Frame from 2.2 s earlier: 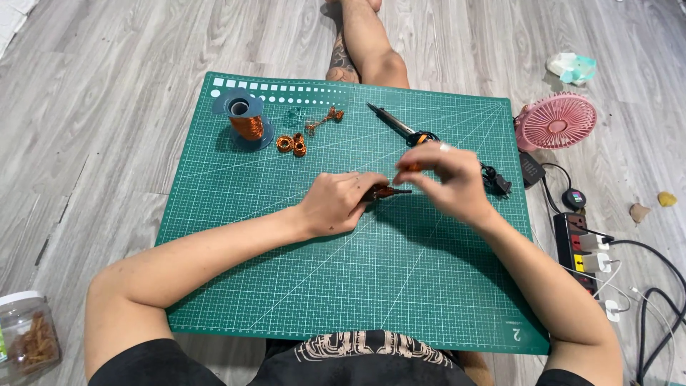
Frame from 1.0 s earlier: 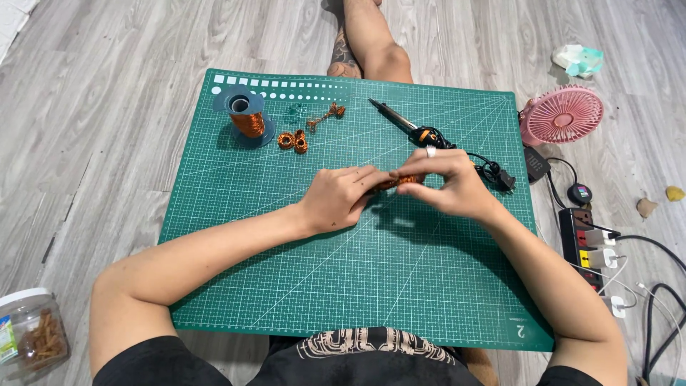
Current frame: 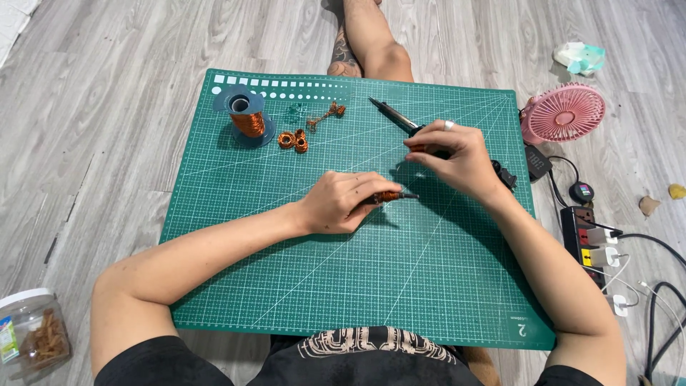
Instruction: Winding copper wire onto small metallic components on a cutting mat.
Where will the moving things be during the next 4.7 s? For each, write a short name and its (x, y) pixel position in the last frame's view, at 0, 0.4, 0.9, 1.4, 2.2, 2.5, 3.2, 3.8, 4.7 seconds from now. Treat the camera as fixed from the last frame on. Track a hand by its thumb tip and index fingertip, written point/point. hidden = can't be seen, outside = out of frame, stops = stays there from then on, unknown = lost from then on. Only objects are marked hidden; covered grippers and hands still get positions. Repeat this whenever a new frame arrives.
dark motor armature with copper windings: (379, 198) (363, 170) (353, 154) (352, 153) (350, 152) (351, 152) (348, 150) (378, 191) (382, 200)
small copper wire coil: (422, 149) (413, 153) (410, 163) (423, 144) (421, 145) (420, 151) (393, 192) (404, 165) (426, 158)
left hand: (380, 204)/(397, 187) (375, 181)/(383, 154) (366, 164)/(367, 136) (365, 162)/(367, 136) (364, 161)/(366, 134) (363, 162)/(366, 135) (363, 160)/(362, 133) (371, 197)/(385, 178) (375, 202)/(399, 194)
right hand: (408, 156)/(407, 142) (409, 163)/(402, 150) (416, 166)/(407, 151) (419, 152)/(412, 129) (421, 152)/(424, 139) (418, 155)/(417, 147) (396, 197)/(384, 174) (406, 172)/(394, 159) (415, 165)/(415, 161)

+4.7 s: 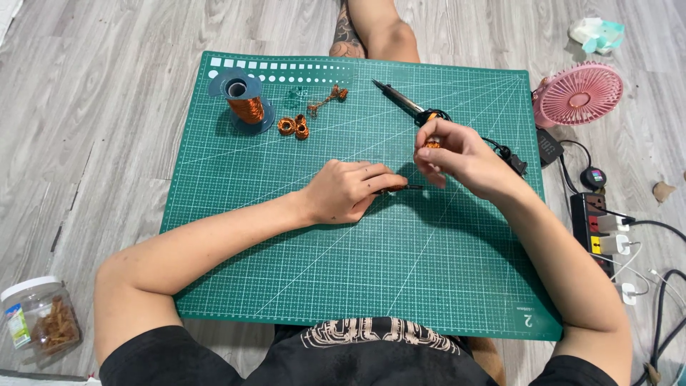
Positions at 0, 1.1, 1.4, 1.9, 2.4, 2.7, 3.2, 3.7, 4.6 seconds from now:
dark motor armature with copper windings: (386, 190) (368, 157) (385, 181) (385, 176) (368, 159) (383, 173) (375, 164) (375, 160) (382, 168)
small copper wire coil: (432, 146) (412, 174) (410, 167) (408, 155) hidden hidden hidden hidden hidden
left hand: (378, 192)/(404, 183) (375, 168)/(388, 137) (385, 189)/(403, 171) (388, 189)/(400, 164) (373, 169)/(382, 142) (378, 181)/(397, 159) (372, 176)/(386, 150) (375, 174)/(390, 146) (383, 183)/(393, 159)
right hand: (421, 153)/(421, 149) (402, 179)/(399, 172) (411, 165)/(407, 157) (410, 165)/(394, 148) (409, 188)/(398, 175) (413, 172)/(407, 166) (423, 185)/(421, 182) (400, 212)/(399, 201) (413, 148)/(403, 153)

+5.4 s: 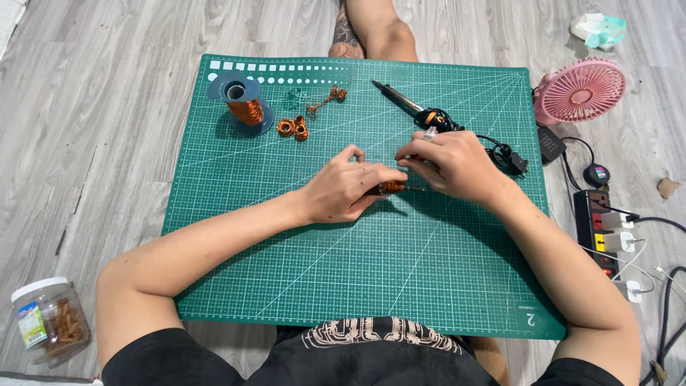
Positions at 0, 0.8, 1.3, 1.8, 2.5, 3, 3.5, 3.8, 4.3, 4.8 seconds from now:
dark motor armature with copper windings: (384, 189) (380, 173) (379, 164) (384, 173) (381, 172) (380, 170) (385, 170) (381, 166) (373, 157) (385, 175)
small copper wire coil: hidden hidden hidden hidden hidden (412, 181) (415, 197) hidden hidden hidden
left hand: (385, 201)/(403, 177) (376, 178)/(394, 160) (379, 178)/(392, 153) (375, 178)/(398, 161) (386, 183)/(396, 159) (378, 176)/(398, 154) (376, 174)/(395, 156) (375, 175)/(393, 153) (371, 166)/(387, 140) (377, 180)/(396, 163)
right hand: (407, 163)/(405, 155) (405, 175)/(406, 168) (403, 167)/(400, 156) (402, 166)/(414, 162) (402, 163)/(400, 153) (401, 185)/(405, 178) (403, 173)/(410, 171) (395, 186)/(413, 178) (404, 181)/(394, 174) (410, 159)/(406, 155)

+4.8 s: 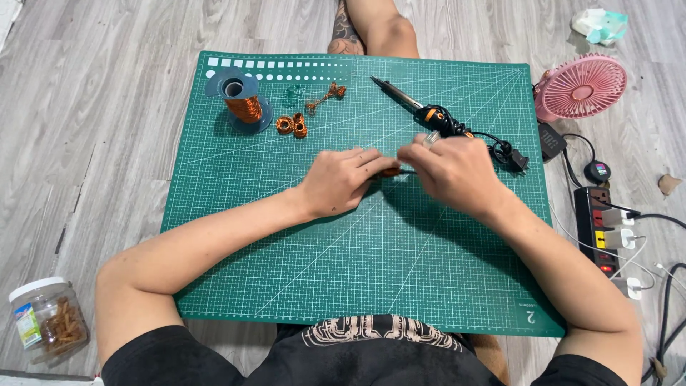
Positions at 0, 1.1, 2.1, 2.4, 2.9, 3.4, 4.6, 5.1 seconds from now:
dark motor armature with copper windings: (384, 173) (381, 180) (385, 177) (371, 161) (380, 168) (379, 180) (378, 175) (361, 151)
left hand: (376, 178)/(395, 161) (379, 189)/(394, 162) (380, 185)/(400, 168) (371, 168)/(387, 148) (378, 179)/(396, 154) (375, 188)/(387, 164) (380, 184)/(397, 158) (368, 160)/(378, 132)
right hand: (409, 157)/(405, 153) (408, 159)/(408, 151) (411, 159)/(403, 150) (396, 185)/(400, 177) (406, 168)/(398, 159) (415, 149)/(410, 147) (402, 163)/(398, 152) (394, 173)/(392, 164)

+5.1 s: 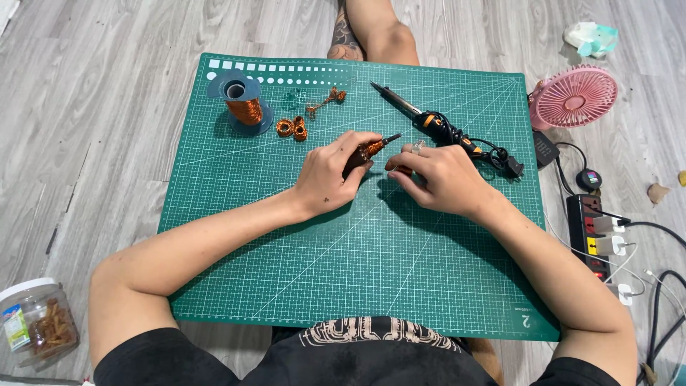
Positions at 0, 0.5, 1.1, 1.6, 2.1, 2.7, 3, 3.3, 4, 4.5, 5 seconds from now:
dark motor armature with copper windings: (361, 155) (365, 167) (357, 152) (358, 164) (354, 160) (356, 164) (360, 165) (364, 164) (363, 161) (378, 174) (380, 186)
left hand: (368, 164)/(379, 137) (377, 179)/(392, 149) (373, 164)/(378, 139) (380, 167)/(379, 159) (374, 158)/(374, 146) (376, 165)/(375, 154) (381, 167)/(381, 155) (384, 166)/(385, 155) (383, 163)/(382, 151) (388, 181)/(387, 168) (386, 193)/(387, 178)
right hand: (393, 178)/(391, 169) (401, 158)/(395, 156) (397, 164)/(390, 156) (390, 179)/(385, 167) (390, 179)/(384, 170) (390, 175)/(382, 168) (392, 188)/(389, 180) (403, 199)/(387, 188) (401, 196)/(387, 193) (402, 191)/(391, 192) (402, 190)/(392, 203)

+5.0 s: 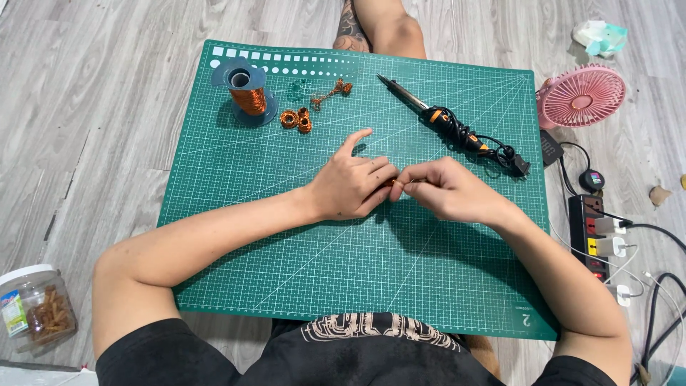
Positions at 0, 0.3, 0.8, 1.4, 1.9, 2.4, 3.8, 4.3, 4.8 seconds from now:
dark motor armature with copper windings: (386, 183) (384, 183) (381, 182) (387, 165) (370, 152) (367, 154) (364, 170) stops
small copper wire coil: hidden hidden hidden hidden hidden (410, 163) hidden (401, 167) (399, 173)
left hand: (392, 191)/(394, 175) (373, 195)/(401, 168) (379, 191)/(395, 172) (389, 181)/(401, 153) (382, 165)/(388, 129) (377, 166)/(383, 135) (386, 177)/(380, 165) (387, 178)/(382, 166) (386, 184)/(386, 167)
right hand: (408, 188)/(397, 201) (405, 188)/(398, 201) (408, 180)/(404, 194) (414, 151)/(410, 146) (403, 163)/(395, 154) (406, 169)/(389, 167) (409, 158)/(402, 156) (400, 173)/(396, 165) (399, 180)/(394, 170)

